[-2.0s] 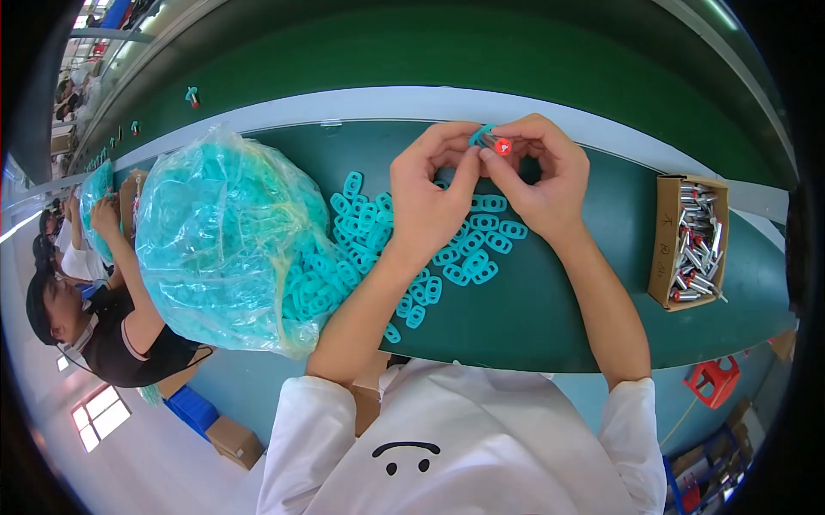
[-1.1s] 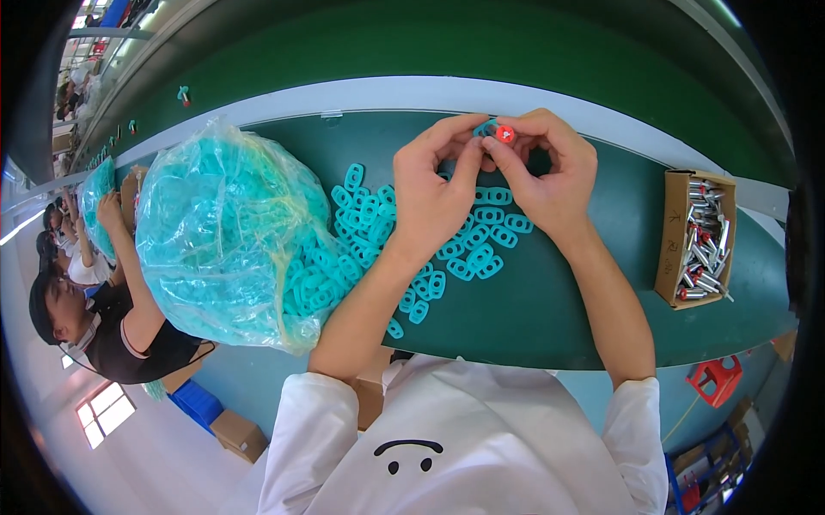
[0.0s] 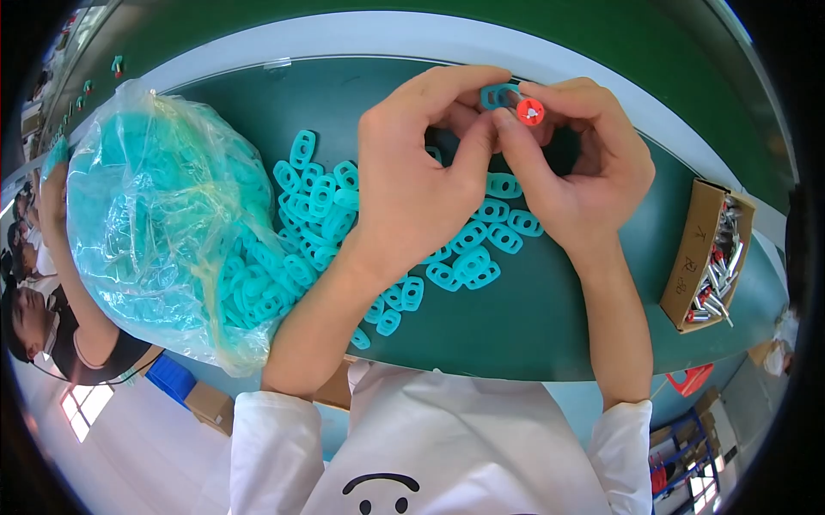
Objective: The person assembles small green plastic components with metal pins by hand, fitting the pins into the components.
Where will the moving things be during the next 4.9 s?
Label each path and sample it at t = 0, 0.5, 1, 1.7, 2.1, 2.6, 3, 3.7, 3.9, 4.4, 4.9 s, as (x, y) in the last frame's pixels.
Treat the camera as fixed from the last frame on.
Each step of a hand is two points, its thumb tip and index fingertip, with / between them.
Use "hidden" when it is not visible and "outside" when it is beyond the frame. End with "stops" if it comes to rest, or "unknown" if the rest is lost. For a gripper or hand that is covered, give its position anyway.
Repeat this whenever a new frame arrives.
metal pin with red cap: (522, 107) (522, 110) (520, 115) (529, 97) (532, 100) (526, 92) (499, 108) (523, 112) (529, 109) (523, 120) (524, 114)
left hand: (480, 118)/(498, 75) (480, 121)/(499, 81) (479, 126)/(499, 88) (494, 125)/(497, 86) (507, 126)/(497, 65) (508, 116)/(503, 60) (477, 101)/(500, 74) (487, 109)/(506, 80) (489, 113)/(507, 79) (480, 118)/(504, 91) (477, 119)/(499, 88)
right hand: (508, 116)/(525, 98) (507, 116)/(523, 98) (507, 126)/(520, 99) (515, 110)/(524, 82) (531, 118)/(539, 91) (528, 102)/(541, 73) (498, 137)/(512, 90) (504, 124)/(526, 96) (508, 124)/(531, 98) (503, 126)/(530, 122) (500, 123)/(538, 126)

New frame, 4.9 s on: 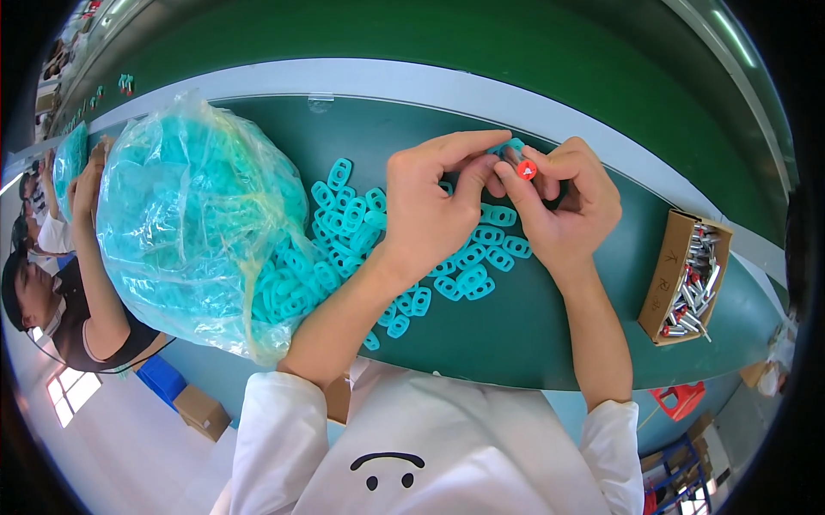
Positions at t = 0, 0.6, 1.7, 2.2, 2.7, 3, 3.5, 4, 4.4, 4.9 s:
teal plastic slotted component: (507, 148) (504, 149) (586, 46) (535, 19) stops
metal pin with red cap: (518, 161) (514, 164) (597, 60) (538, 34) stops
teal plastic slotted component: hidden hidden hidden hidden (506, 181) (507, 180) (502, 161) (494, 147) (489, 147) (499, 149)
metal pin with red cap: hidden hidden hidden hidden hidden (683, 245) (621, 205) (535, 166) (526, 175) (524, 174)
left hand: (483, 160)/(501, 136) (478, 160)/(499, 136) (540, 255)/(543, 230) (509, 203)/(524, 190) (497, 181)/(518, 168) (499, 181)/(521, 168) (504, 165)/(500, 152) (497, 156)/(495, 129) (492, 146)/(495, 124) (493, 159)/(507, 134)
right hand: (500, 165)/(530, 169) (497, 168)/(526, 169) (590, 66)/(605, 70) (595, 259)/(613, 239) (702, 266)/(707, 254) (672, 243)/(676, 254) (618, 213)/(638, 219) (530, 182)/(544, 171) (522, 192)/(540, 185) (520, 188)/(537, 182)

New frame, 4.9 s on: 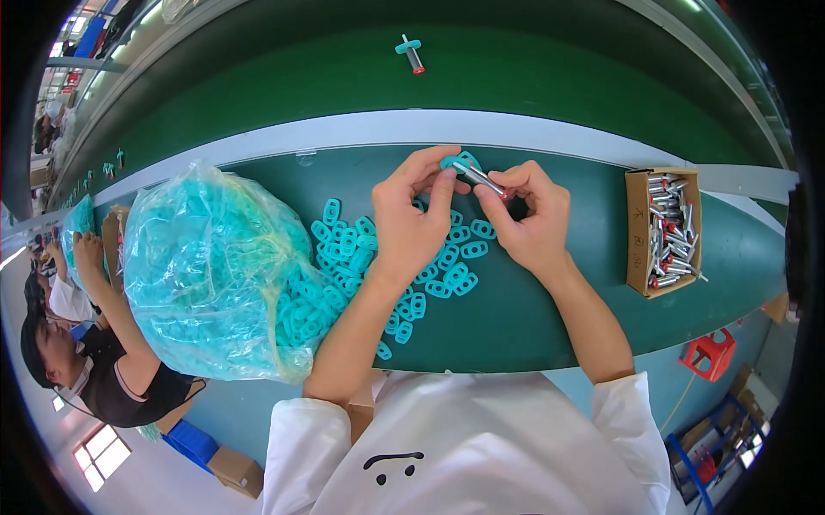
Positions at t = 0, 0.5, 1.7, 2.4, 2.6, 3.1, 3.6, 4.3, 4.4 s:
teal plastic slotted component: (454, 164) (460, 167) (463, 168) (465, 167) (467, 167) (466, 168) (465, 167) (470, 174) (468, 174)
metal pin with red cap: (481, 179) (487, 180) (488, 180) (489, 178) (491, 179) (491, 179) (492, 177) (495, 187) (494, 188)
left hand: (451, 173)/(457, 150) (456, 177)/(463, 159) (457, 179)/(466, 160) (459, 179)/(468, 158) (461, 179)/(469, 160) (460, 178)/(470, 157) (462, 179)/(470, 160) (465, 187)/(476, 164) (465, 187)/(476, 164)

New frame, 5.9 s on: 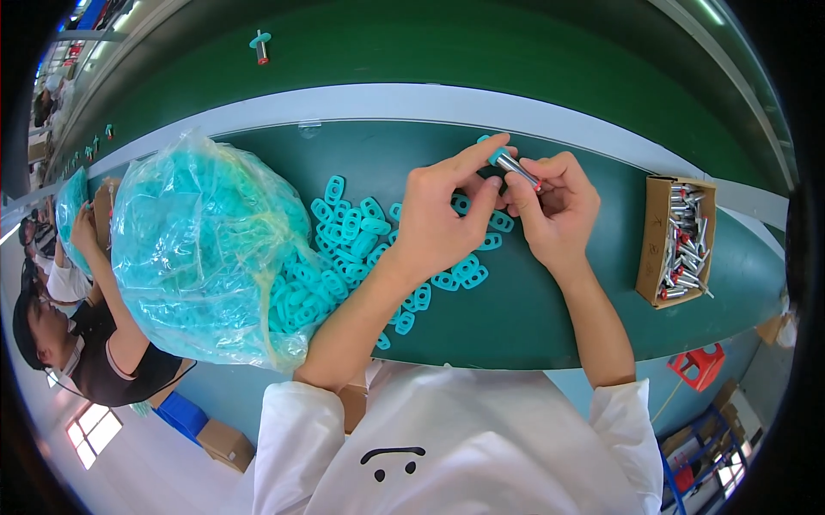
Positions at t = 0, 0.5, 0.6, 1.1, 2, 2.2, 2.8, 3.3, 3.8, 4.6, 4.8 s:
teal plastic slotted component: (498, 156) (494, 157) (494, 157) (500, 162) (494, 157) (492, 156) (494, 155) (496, 157) (501, 188) (503, 163) (500, 164)
metal pin with red cap: (518, 170) (517, 170) (517, 170) (523, 168) (516, 167) (515, 166) (515, 167) (516, 167) (521, 189) (522, 180) (522, 179)
left hand: (487, 184)/(503, 140) (482, 176)/(496, 142) (483, 175)/(496, 142) (488, 175)/(498, 147) (489, 172)/(493, 146) (489, 170)/(492, 147) (489, 168)/(494, 147) (491, 171)/(496, 150) (500, 205)/(496, 183) (491, 187)/(506, 151) (489, 183)/(503, 150)
right hand: (510, 177)/(520, 170) (511, 178)/(520, 166) (511, 178)/(520, 166) (525, 172)/(525, 162) (518, 175)/(520, 164) (516, 175)/(519, 163) (517, 174)/(517, 165) (519, 173)/(521, 164) (518, 194)/(521, 183) stops

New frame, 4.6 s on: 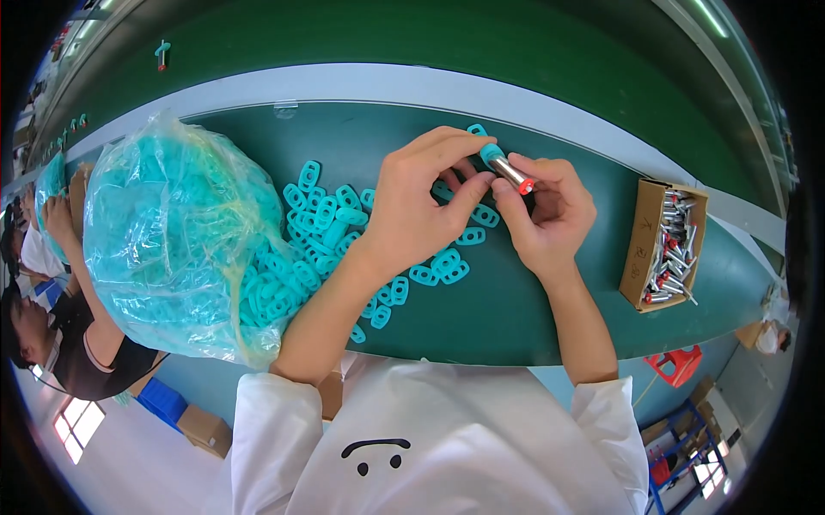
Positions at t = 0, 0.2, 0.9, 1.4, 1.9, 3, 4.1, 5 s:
left hand: (477, 179)/(495, 142) (474, 174)/(493, 141) (475, 167)/(481, 156) (473, 180)/(488, 157) stops

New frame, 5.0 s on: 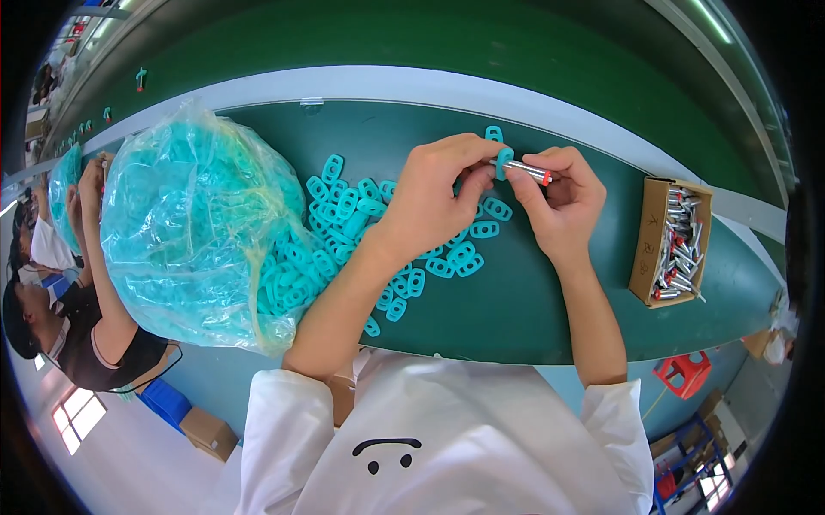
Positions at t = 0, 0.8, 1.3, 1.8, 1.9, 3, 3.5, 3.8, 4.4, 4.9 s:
left hand: (479, 173)/(504, 152) (481, 175)/(505, 154) (484, 185)/(507, 155) (492, 193)/(512, 154) (486, 190)/(510, 154) (494, 184)/(508, 153) (493, 186)/(509, 154) (497, 190)/(511, 155) (493, 190)/(511, 154) (490, 186)/(505, 155)

